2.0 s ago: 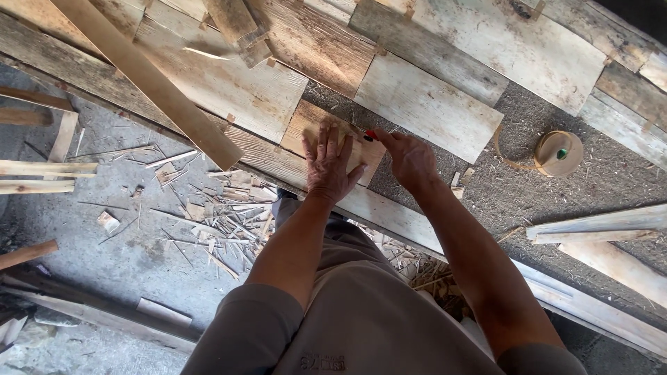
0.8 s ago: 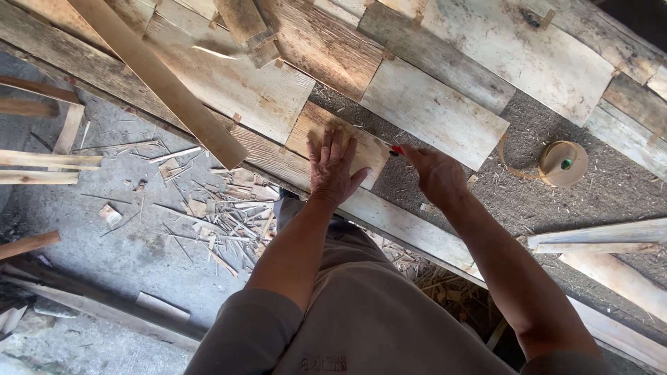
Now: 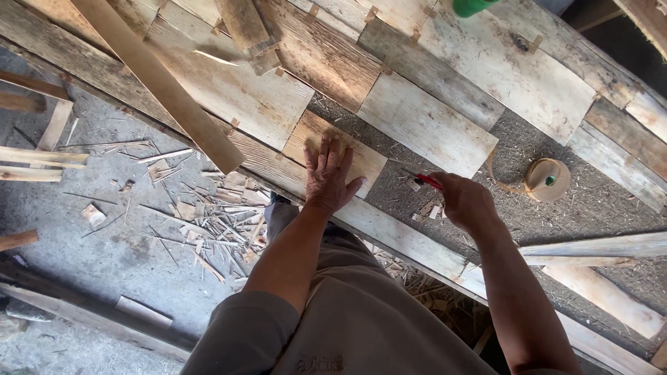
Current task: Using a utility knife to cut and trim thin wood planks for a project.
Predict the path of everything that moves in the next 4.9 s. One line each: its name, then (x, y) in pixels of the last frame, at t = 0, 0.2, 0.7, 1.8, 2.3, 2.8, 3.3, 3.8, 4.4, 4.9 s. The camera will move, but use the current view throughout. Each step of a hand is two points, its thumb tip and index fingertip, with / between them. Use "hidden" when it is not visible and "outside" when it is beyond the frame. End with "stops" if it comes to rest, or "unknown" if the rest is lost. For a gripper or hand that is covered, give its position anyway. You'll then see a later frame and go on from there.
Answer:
red utility knife: (427, 181) (437, 191) (376, 154) (393, 162) (402, 170) (419, 180) (402, 153) (365, 140) (493, 226) (490, 298)
right hand: (444, 189)/(428, 175) (444, 199)/(439, 194) (384, 165)/(379, 150) (405, 173)/(395, 157) (411, 182)/(404, 168) (427, 189)/(422, 178) (406, 162)/(408, 157) (377, 148)/(382, 146) (482, 233)/(489, 243) (478, 294)/(484, 307)

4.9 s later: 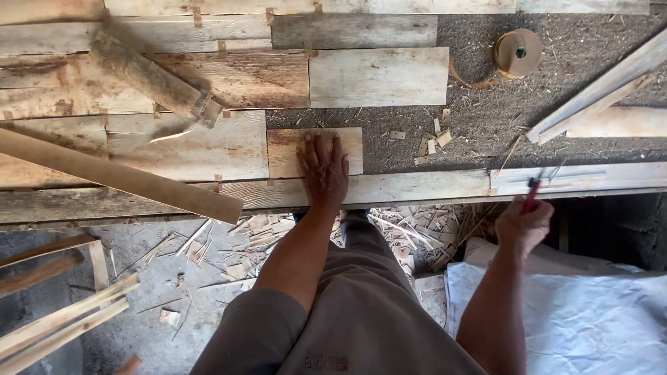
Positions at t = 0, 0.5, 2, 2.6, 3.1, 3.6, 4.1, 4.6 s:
red utility knife: (532, 195) (480, 138) (482, 150) stops
small piece of brown paper tape: hidden hidden hidden (394, 131) (368, 94) (350, 49) outside outside
left hand: (347, 155)/(335, 134) (329, 160)/(328, 137) (321, 164)/(323, 141) (327, 169)/(326, 139) (335, 162)/(323, 144) (351, 46)/(345, 48) outside outside
right hand: (520, 197)/(531, 205) (472, 156)/(488, 150) (388, 134)/(390, 132) (397, 126)/(395, 126) (373, 87)/(368, 83) (351, 43)/(350, 43) outside outside

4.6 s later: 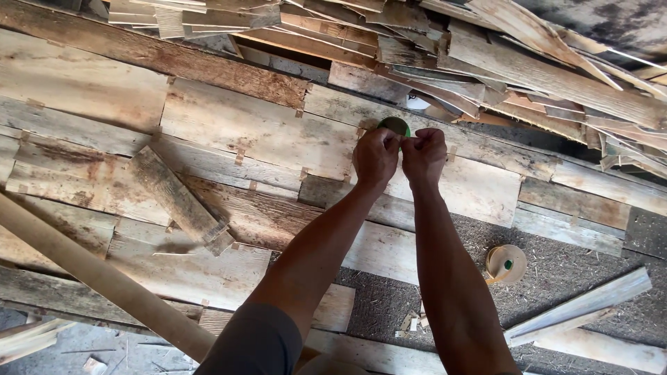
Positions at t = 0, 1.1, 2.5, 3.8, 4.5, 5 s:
small piece of brown paper tape: (402, 140) (404, 137) (353, 228) (335, 340) (265, 314) (253, 319)
left hand: (398, 138)/(393, 138) (387, 130)/(371, 118) (352, 227)/(351, 226) (279, 369)/(271, 361) outside/(244, 353) outside/(241, 347)
right hand: (404, 138)/(417, 135) (413, 140)/(429, 137) (359, 228)/(358, 224) (340, 337)/(338, 338) (262, 319)/(269, 313) (254, 318)/(260, 314)

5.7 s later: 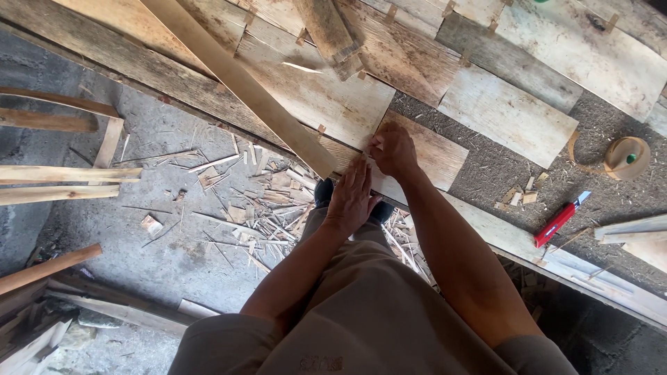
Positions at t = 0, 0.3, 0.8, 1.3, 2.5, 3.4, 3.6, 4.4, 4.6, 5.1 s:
wide grey-brown veneer offcut: (326, 23) (326, 23) (326, 23) (326, 23) (326, 23) (326, 23) (326, 23) (326, 23) (326, 23) outside
left hand: (381, 196)/(367, 163) (380, 197)/(367, 163) (383, 196)/(367, 162) (382, 198)/(367, 163) (382, 204)/(366, 169) (371, 205)/(369, 174) (373, 204)/(367, 175) (344, 98)/(337, 94) (334, 68)/(327, 58) (357, 64)/(315, 15)
right hand: (370, 151)/(373, 147) (370, 151)/(373, 148) (368, 150)/(376, 146) (368, 148)/(383, 137) (369, 157)/(383, 136) (380, 171)/(388, 150) (393, 190)/(403, 171) (464, 237)/(468, 231) (466, 236)/(469, 231) (460, 232)/(463, 231)

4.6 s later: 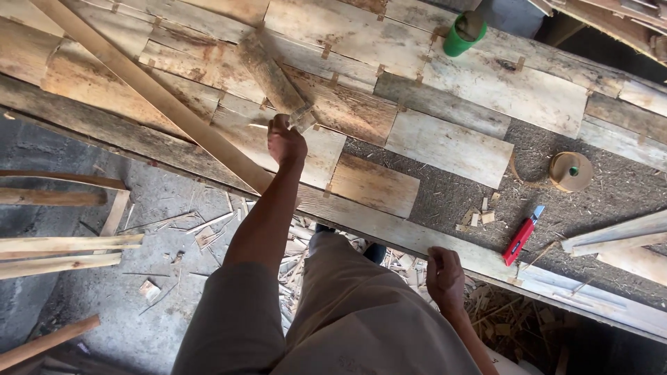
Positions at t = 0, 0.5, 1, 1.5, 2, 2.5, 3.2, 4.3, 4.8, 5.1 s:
wide grey-brown veneer offcut: (274, 76) (261, 72) (235, 77) (253, 79) (220, 95) stops
narrow veneer strip: hidden hidden (216, 21) (216, 21) (216, 21) (233, 25) outside (388, 139) (392, 136) (392, 133)
left hand: (293, 125)/(287, 119) (313, 120)/(273, 88) (254, 107)/(233, 87) (240, 119)/(230, 114) (272, 100)/(242, 98) (285, 112)/(266, 102) (286, 97)/(286, 97) (342, 169)/(343, 164) (365, 200)/(362, 172) (367, 198)/(362, 167)
right hand: (430, 256)/(433, 251) (430, 254)/(433, 253) (430, 255)/(435, 254) (432, 257)/(437, 257) (430, 256)/(436, 256) (427, 253)/(433, 254) (433, 237)/(436, 237) (442, 182)/(443, 182) (438, 178)/(438, 178) (433, 176)/(434, 177)

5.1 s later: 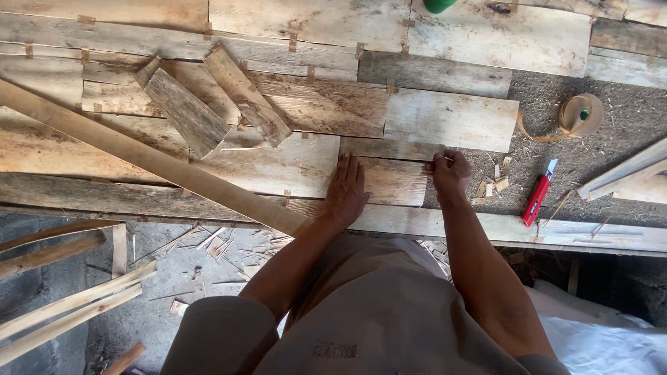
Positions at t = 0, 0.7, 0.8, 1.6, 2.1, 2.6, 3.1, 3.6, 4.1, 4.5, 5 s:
left hand: (371, 194)/(360, 162) (371, 193)/(359, 160) (371, 192)/(359, 160) (363, 185)/(345, 152) (364, 185)/(345, 154) (364, 184)/(344, 152) (363, 182)/(344, 151) (402, 179)/(411, 158) (401, 178)/(418, 159) stops
right hand: (437, 153)/(437, 153) (437, 154)/(439, 159) (436, 154)/(440, 160) (436, 155)/(441, 160) (438, 153)/(440, 159) (443, 156)/(446, 155) (411, 168)/(413, 158) (412, 171)/(418, 161) (421, 176)/(425, 163) (510, 201)/(545, 197) (527, 202)/(547, 199)

